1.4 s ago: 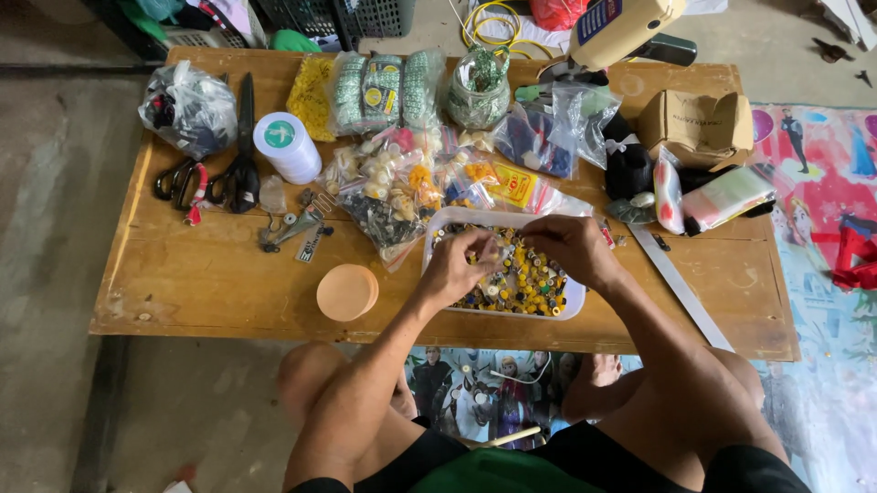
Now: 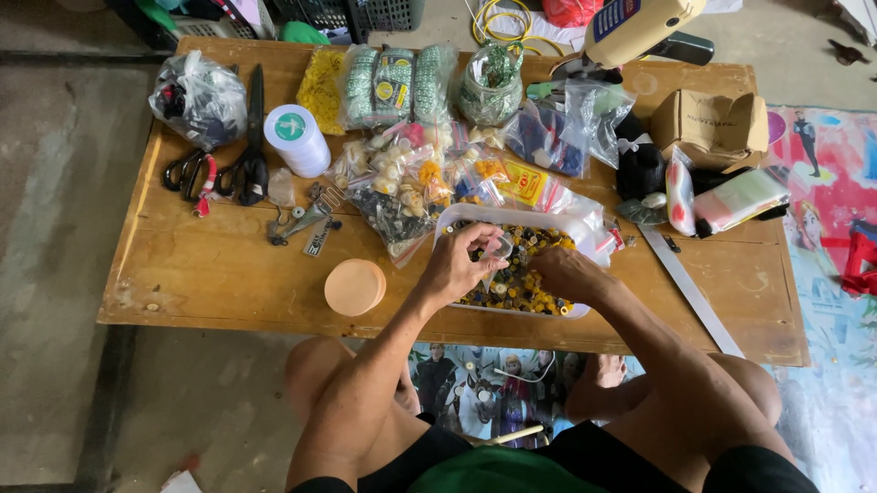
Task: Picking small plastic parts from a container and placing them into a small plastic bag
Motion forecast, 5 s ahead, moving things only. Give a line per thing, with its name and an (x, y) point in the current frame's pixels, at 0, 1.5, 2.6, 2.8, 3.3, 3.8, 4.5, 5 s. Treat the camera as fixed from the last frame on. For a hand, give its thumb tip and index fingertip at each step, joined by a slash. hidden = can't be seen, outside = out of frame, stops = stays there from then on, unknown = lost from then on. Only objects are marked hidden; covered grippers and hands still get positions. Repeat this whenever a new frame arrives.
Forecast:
small clear plastic bag: (493, 251) (496, 251) (501, 252) (507, 255) (502, 253) (502, 255) (501, 255) (514, 263)
left hand: (509, 265)/(503, 235) (507, 265)/(501, 236) (512, 266)/(508, 239) (515, 267)/(512, 240) (514, 267)/(509, 239) (515, 269)/(510, 241) (514, 269)/(508, 241) (524, 278)/(523, 254)
right hand: (538, 281)/(526, 270) (534, 267)/(530, 262) (548, 297)/(544, 288) (542, 299)/(535, 284) (539, 275)/(532, 273) (539, 278)/(528, 270) (530, 265)/(531, 267) (531, 263)/(527, 246)

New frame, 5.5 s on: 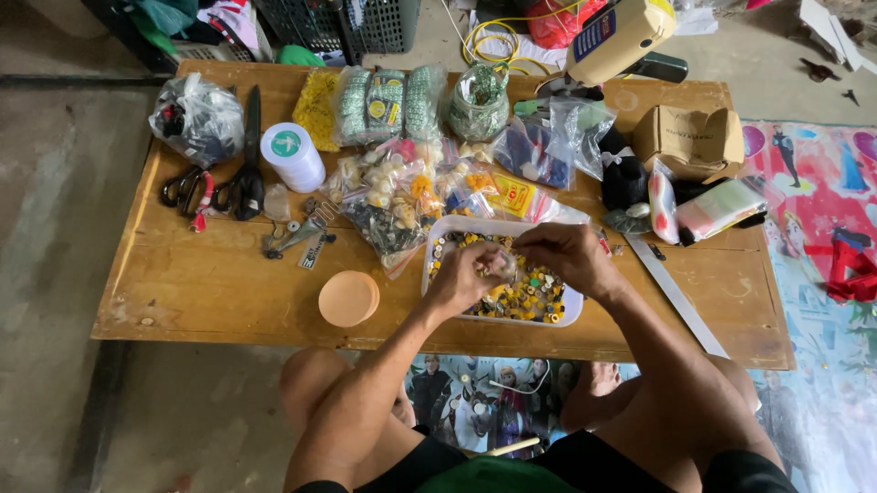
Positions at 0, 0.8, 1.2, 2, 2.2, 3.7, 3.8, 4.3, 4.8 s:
small clear plastic bag: (499, 266) (462, 246) (456, 243) (454, 248) (457, 249) (489, 269) (488, 270) (460, 249) (465, 254)
left hand: (509, 282)/(508, 259) (476, 254)/(470, 226) (471, 251)/(462, 223) (466, 254)/(458, 225) (470, 255)/(462, 225) (505, 283)/(502, 258) (504, 283)/(501, 260) (476, 260)/(470, 233) (479, 265)/(473, 236)
right hand: (522, 260)/(515, 250) (510, 275)/(506, 270) (493, 275)/(486, 277) (501, 285)/(480, 278) (496, 294)/(479, 286) (502, 262)/(498, 254) (498, 259)/(491, 255) (501, 288)/(492, 283) (497, 282)/(496, 289)

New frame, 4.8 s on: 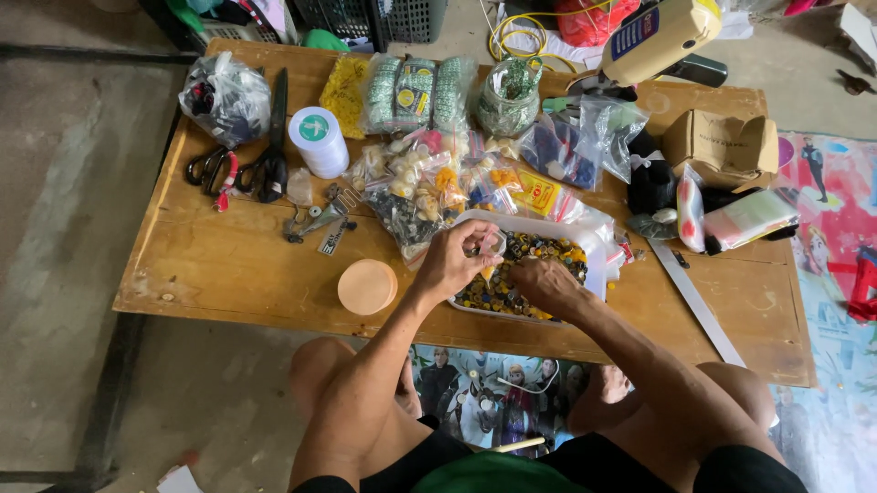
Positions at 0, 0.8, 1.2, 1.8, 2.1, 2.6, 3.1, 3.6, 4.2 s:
small clear plastic bag: (489, 248) (508, 264) (491, 247) stops
left hand: (503, 260)/(498, 231) (522, 279)/(518, 257) (503, 258)/(499, 231) stops
right hand: (515, 279)/(514, 285) (520, 250)/(516, 245) (514, 266)/(507, 260) (513, 259)/(505, 264) (511, 267)/(507, 267) (518, 267)/(508, 266) (515, 280)/(504, 269) (506, 283)/(502, 273) (512, 284)/(500, 281)

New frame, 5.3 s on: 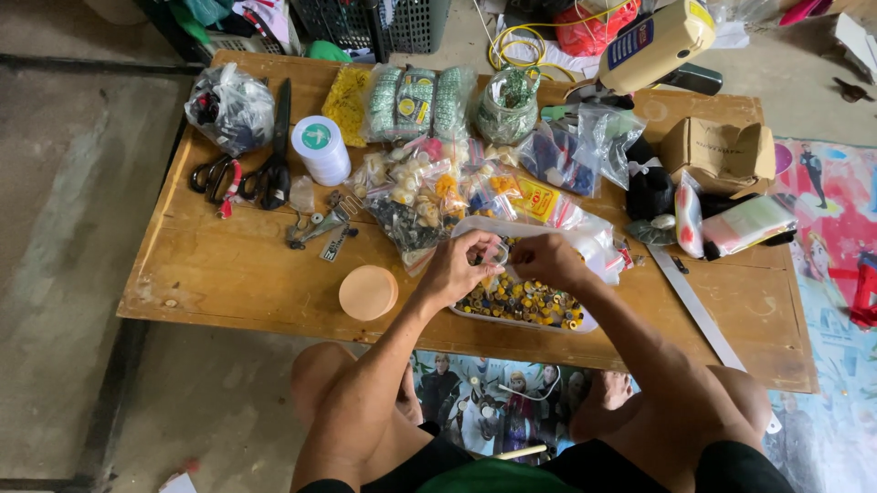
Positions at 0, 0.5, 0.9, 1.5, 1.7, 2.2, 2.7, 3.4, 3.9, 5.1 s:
small clear plastic bag: (493, 256) (503, 266) (488, 248) (471, 239) (471, 239) (469, 240) (468, 241) (498, 262) (512, 272) (506, 270)
left hand: (501, 271)/(500, 241) (522, 279)/(519, 254) (502, 265)/(500, 240) (484, 251)/(479, 221) (484, 250)/(479, 220) (480, 248)/(475, 217) (481, 251)/(478, 221) (509, 283)/(508, 255) (523, 293)/(522, 270) (525, 290)/(514, 274)
right hand: (511, 273)/(511, 265) (514, 262)/(510, 252) (526, 246)/(520, 237) (508, 253)/(494, 256) (502, 254)/(493, 251) (493, 240)/(501, 248) (473, 264)/(490, 259) (520, 261)/(517, 250) (526, 261)/(517, 249) (518, 265)/(513, 262)

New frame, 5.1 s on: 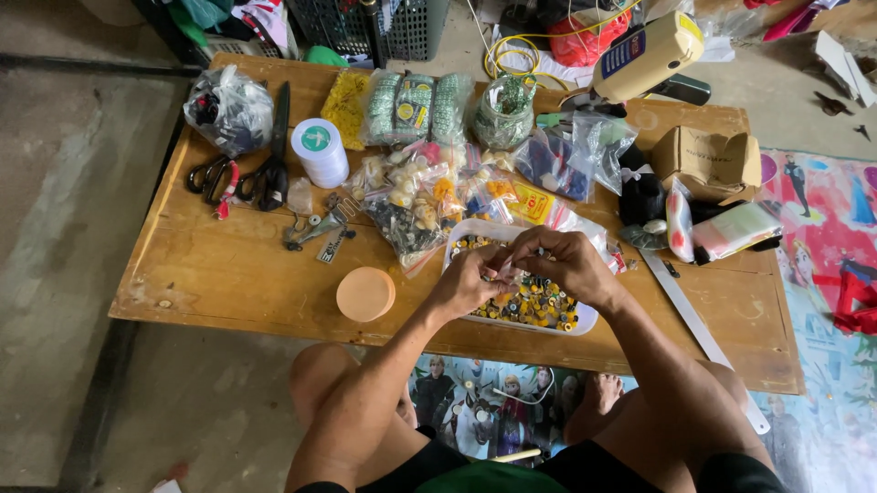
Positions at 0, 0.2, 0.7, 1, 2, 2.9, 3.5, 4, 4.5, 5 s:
small clear plastic bag: (503, 271) (505, 270) (467, 241) (465, 238) (462, 237) (464, 241) (466, 241) stops
left hand: (521, 291)/(511, 275) (520, 289)/(511, 272) (482, 253)/(477, 224) (481, 247)/(475, 220) (478, 248)/(470, 221) (479, 250)/(471, 222) stops
right hand: (516, 266)/(511, 262) (518, 260)/(514, 257) (518, 279)/(516, 280) (497, 266)/(494, 262) (516, 269)/(516, 268) (496, 292)/(485, 286) (496, 306)/(490, 294) (499, 293)/(493, 292) (494, 308)/(491, 297) (490, 306)/(494, 303)

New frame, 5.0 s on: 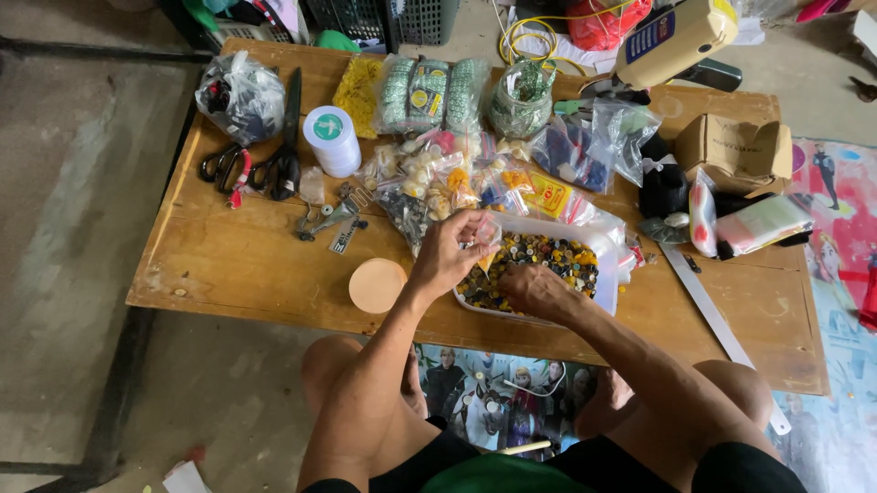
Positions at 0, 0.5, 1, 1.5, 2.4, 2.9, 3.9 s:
small clear plastic bag: (485, 238) (482, 240) (498, 248) (518, 262) (484, 243) stops
left hand: (498, 250)/(490, 220) (496, 251)/(490, 222) (508, 261)/(505, 234) (529, 277)/(530, 253) (497, 258)/(492, 226) stops
right hand: (502, 300)/(507, 297) (508, 289)/(505, 286) (540, 277)/(535, 267) (537, 261)/(533, 251) (503, 300)/(496, 288) (508, 301)/(506, 293) (507, 292)/(503, 291)

